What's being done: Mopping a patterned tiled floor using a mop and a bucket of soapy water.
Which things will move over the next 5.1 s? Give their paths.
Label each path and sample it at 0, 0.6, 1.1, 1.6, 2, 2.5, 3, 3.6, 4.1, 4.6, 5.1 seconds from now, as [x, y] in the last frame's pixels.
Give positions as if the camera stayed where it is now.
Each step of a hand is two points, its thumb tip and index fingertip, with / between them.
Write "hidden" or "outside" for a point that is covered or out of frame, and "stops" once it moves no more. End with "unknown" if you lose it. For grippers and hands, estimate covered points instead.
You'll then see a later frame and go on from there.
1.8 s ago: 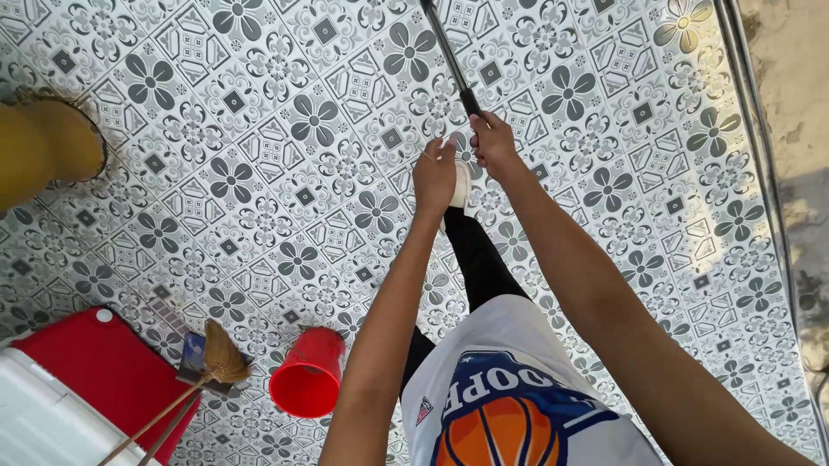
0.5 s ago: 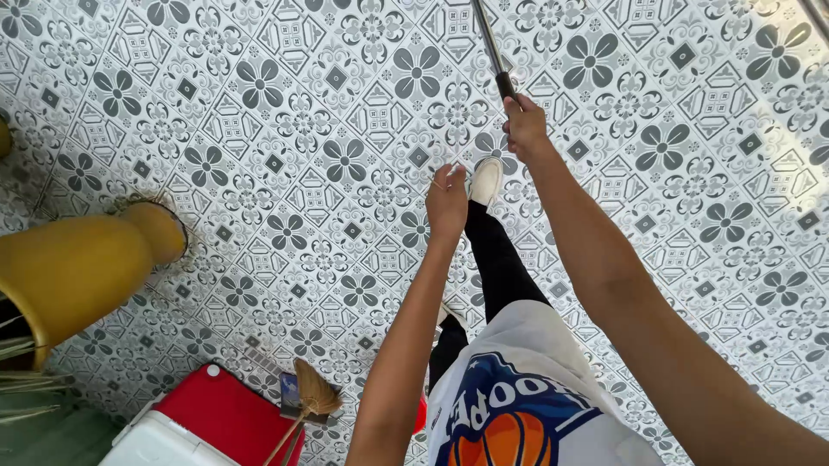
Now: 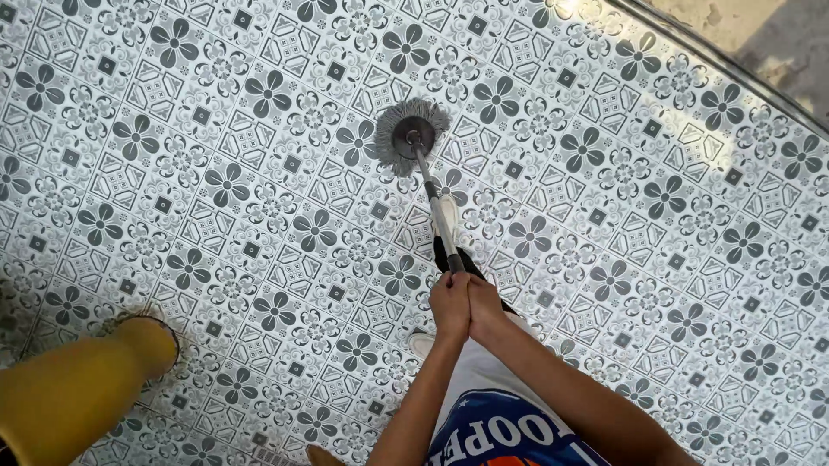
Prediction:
spin mop with grey head and metal handle: [431, 190] [422, 46] [463, 165] [485, 97] [517, 30] [539, 137] [525, 47] [493, 235] [465, 118] [449, 147] [462, 232]
left hand: [466, 274]/[467, 281] [404, 127]/[399, 136] [481, 259]/[490, 273] [503, 183]/[502, 185] [494, 112]/[485, 112] [599, 226]/[552, 226] [552, 107]/[527, 111] [506, 309]/[510, 316] [488, 199]/[491, 204] [461, 267]/[457, 266] [527, 304]/[510, 303]
right hand: [469, 251]/[471, 249] [433, 69]/[429, 73] [492, 233]/[488, 238] [504, 166]/[502, 172] [525, 56]/[520, 62] [559, 221]/[553, 222] [530, 88]/[528, 96] [517, 312]/[514, 307] [502, 181]/[501, 186] [476, 233]/[474, 233] [517, 291]/[513, 283]

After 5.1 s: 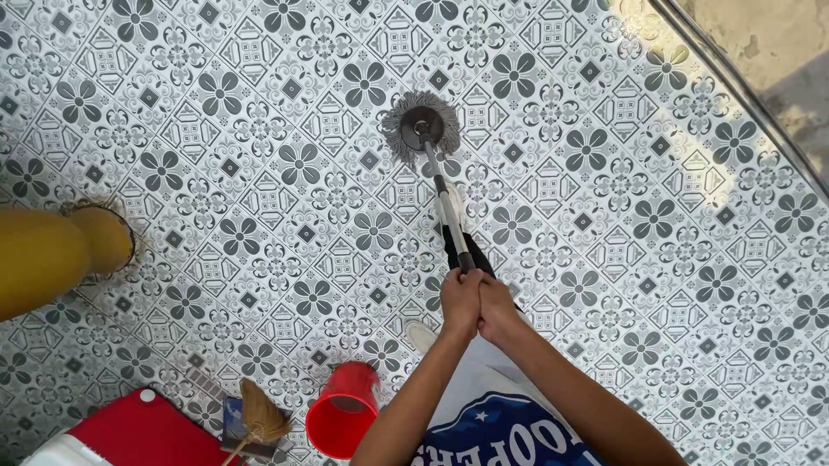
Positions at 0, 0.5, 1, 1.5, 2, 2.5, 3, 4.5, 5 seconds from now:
spin mop with grey head and metal handle: [440, 185] [430, 75] [421, 258] [371, 129] [376, 204] [376, 254] [356, 184] [353, 338] [274, 311]
left hand: [484, 270]/[470, 269] [415, 139]/[406, 140] [467, 335]/[461, 335] [387, 223]/[409, 245] [384, 307]/[362, 308] [422, 310]/[413, 305] [353, 318]/[376, 311] [425, 379]/[433, 374] [322, 351]/[335, 344]
right hand: [479, 259]/[478, 252] [443, 104]/[439, 90] [460, 320]/[465, 303] [412, 195]/[411, 194] [422, 271]/[418, 275] [440, 305]/[441, 285] [382, 221]/[386, 200] [416, 365]/[409, 340] [339, 308]/[334, 293]

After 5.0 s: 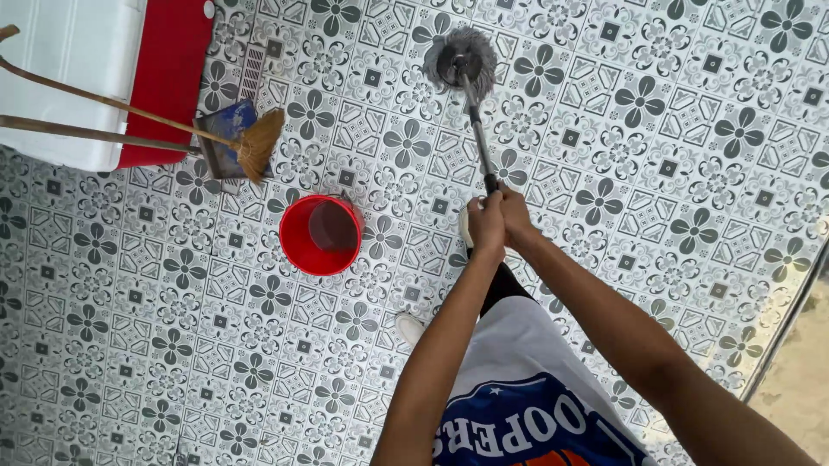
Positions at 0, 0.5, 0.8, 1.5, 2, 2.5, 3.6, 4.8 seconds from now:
spin mop with grey head and metal handle: [474, 116] [449, 125] [425, 232] [388, 78] [378, 197] [321, 57] [297, 70] [297, 105]
left hand: [502, 189]/[483, 196] [439, 246]/[451, 251] [450, 295]/[458, 288] [316, 181]/[362, 170] [423, 262]/[422, 261] [302, 142]/[341, 135] [301, 116]/[306, 120] [287, 172]/[294, 171]
right hand: [481, 178]/[489, 166] [459, 216]/[470, 194] [456, 306]/[455, 300] [397, 118]/[402, 92] [419, 253]/[428, 224] [339, 92]/[340, 73] [324, 110]/[329, 93] [318, 154]/[324, 139]

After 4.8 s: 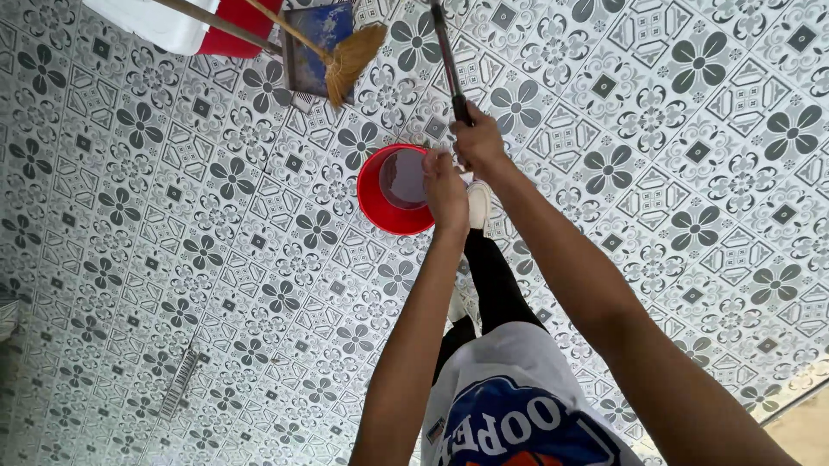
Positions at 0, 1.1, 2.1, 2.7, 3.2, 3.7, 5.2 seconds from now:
spin mop with grey head and metal handle: [448, 54] [479, 90] [498, 218] [563, 119] [502, 273] [593, 142] [641, 244]
left hand: [448, 154]/[446, 149] [466, 193]/[474, 196] [495, 321]/[494, 324] [460, 224]/[463, 221] [467, 372]/[459, 348] [552, 220]/[546, 216] [550, 300]/[540, 288]
right hand: [455, 122]/[463, 103] [491, 170]/[492, 160] [493, 296]/[511, 277] [551, 176]/[554, 170] [461, 352]/[472, 339] [560, 192]/[559, 187] [580, 302]/[581, 296]

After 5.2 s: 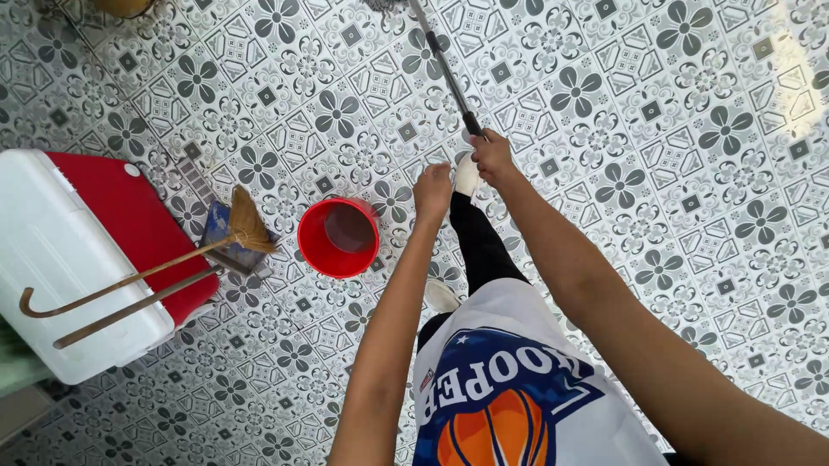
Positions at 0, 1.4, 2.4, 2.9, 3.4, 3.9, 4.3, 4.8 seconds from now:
spin mop with grey head and metal handle: [439, 57] [484, 20] outside [557, 30] outside outside [604, 5] outside
left hand: [445, 163]/[444, 165] [478, 142]/[463, 154] outside [545, 127]/[533, 148] [660, 32]/[656, 56] outside [594, 106]/[563, 114] outside
right hand: [475, 134]/[480, 129] [501, 121]/[506, 119] outside [554, 121]/[557, 125] [619, 84]/[617, 91] outside [607, 78]/[605, 80] outside

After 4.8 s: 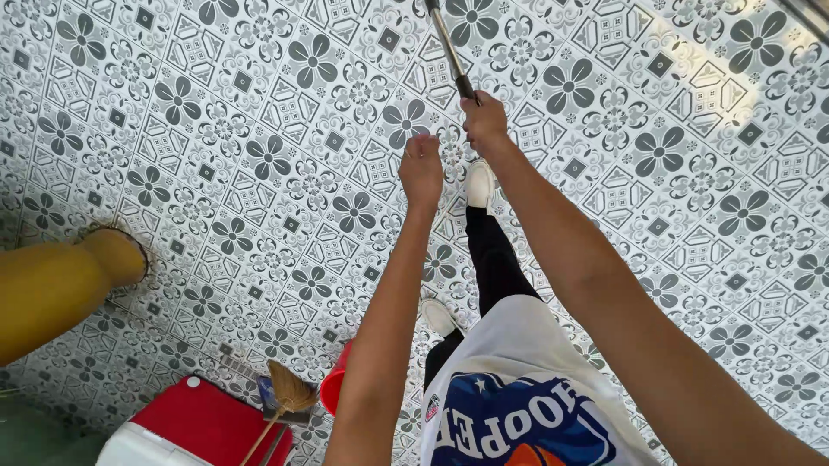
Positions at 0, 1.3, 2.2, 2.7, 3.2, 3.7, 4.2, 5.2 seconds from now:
spin mop with grey head and metal handle: [447, 45] [523, 6] outside [575, 77] [562, 236] [628, 57] [598, 212] [553, 72]
left hand: [435, 136]/[430, 138] [483, 150]/[473, 143] [550, 83]/[531, 89] [534, 220]/[515, 210] [559, 327]/[557, 341] [593, 145]/[570, 149] [612, 305]/[581, 294] [502, 260]/[472, 249]
right hand: [467, 98]/[471, 92] [529, 66]/[529, 65] [542, 76]/[543, 82] [568, 192]/[566, 190] [558, 314]/[556, 306] [625, 118]/[618, 116] [595, 308]/[582, 306] [565, 116]/[570, 95]

